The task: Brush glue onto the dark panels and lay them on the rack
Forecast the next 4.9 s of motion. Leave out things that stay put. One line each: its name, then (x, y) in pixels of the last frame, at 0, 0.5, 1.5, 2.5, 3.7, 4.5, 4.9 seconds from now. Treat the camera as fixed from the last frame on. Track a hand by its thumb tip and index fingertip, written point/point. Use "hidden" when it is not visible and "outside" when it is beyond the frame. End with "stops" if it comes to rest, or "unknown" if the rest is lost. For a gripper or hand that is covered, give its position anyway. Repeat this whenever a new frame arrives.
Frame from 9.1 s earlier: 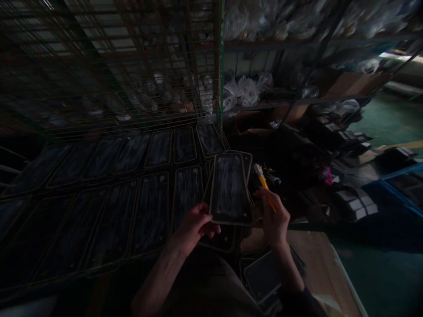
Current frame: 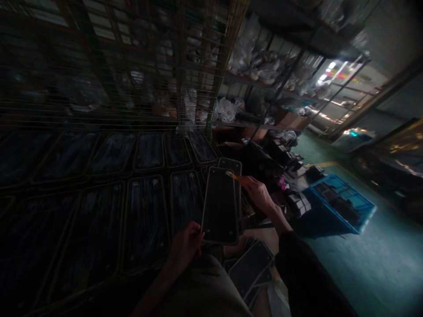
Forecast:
yellow-handled glue brush: (238, 178) (245, 229) (229, 186) (226, 228) (240, 239) (241, 188) (234, 174)
right hand: (242, 184)/(237, 179) (258, 231)/(247, 225) (236, 188)/(230, 184) (240, 230)/(231, 225) (253, 246)/(243, 238) (251, 190)/(245, 187) (240, 180)/(235, 176)

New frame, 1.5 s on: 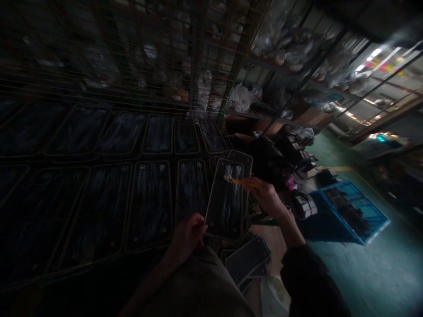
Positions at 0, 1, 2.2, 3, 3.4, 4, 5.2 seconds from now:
yellow-handled glue brush: (239, 182) (233, 226) (247, 240) (253, 185) (246, 169) (261, 180) (265, 240)
right hand: (247, 185)/(241, 181) (247, 232)/(238, 225) (260, 251)/(250, 240) (264, 190)/(257, 185) (251, 177)/(246, 172) (265, 188)/(260, 182) (279, 246)/(270, 237)

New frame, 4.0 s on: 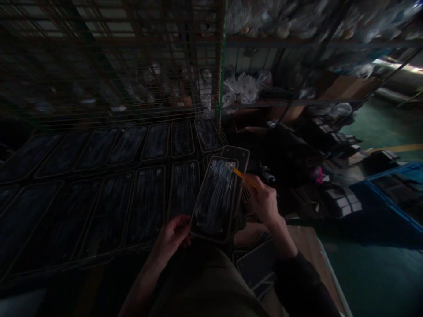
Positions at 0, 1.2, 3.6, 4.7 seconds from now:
yellow-handled glue brush: (241, 175) (243, 242) (237, 200) (243, 171)
dark rectangular panel: (215, 198) (216, 198) (144, 205) (144, 205)
dark rectangular panel: (241, 160) (241, 160) (241, 160) (229, 184)
left hand: (194, 223)/(192, 220) (193, 225)/(193, 223) (124, 243)/(131, 234) (205, 203)/(200, 208)
right hand: (246, 184)/(241, 177) (259, 250)/(249, 239) (244, 213)/(247, 201) (248, 175)/(244, 170)

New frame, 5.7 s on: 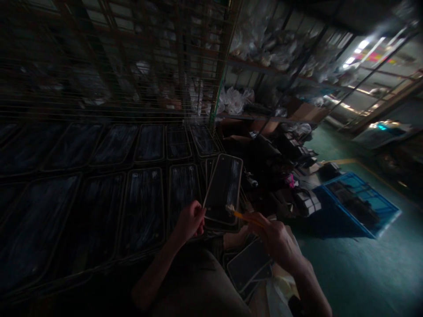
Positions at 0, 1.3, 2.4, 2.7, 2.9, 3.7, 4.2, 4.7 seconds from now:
yellow-handled glue brush: (243, 217) (234, 159) (240, 177) (230, 193) (228, 210) (249, 190) (239, 168) (248, 170)
right hand: (252, 224)/(243, 217) (240, 163)/(236, 160) (248, 179)/(245, 177) (240, 195)/(235, 192) (242, 209)/(236, 208) (263, 193)/(258, 191) (250, 165)/(246, 166) (255, 172)/(251, 170)

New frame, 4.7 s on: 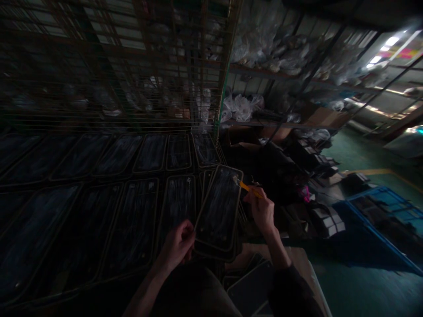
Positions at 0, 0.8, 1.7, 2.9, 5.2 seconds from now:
yellow-handled glue brush: (246, 187) (249, 217) (222, 218) (251, 232) (207, 243)
dark rectangular panel: (219, 208) (220, 208) (219, 206) (220, 204) (35, 247)
right hand: (253, 190)/(250, 186) (260, 211)/(255, 213) (236, 217)/(232, 218) (267, 231)/(261, 229) (219, 247)/(216, 238)

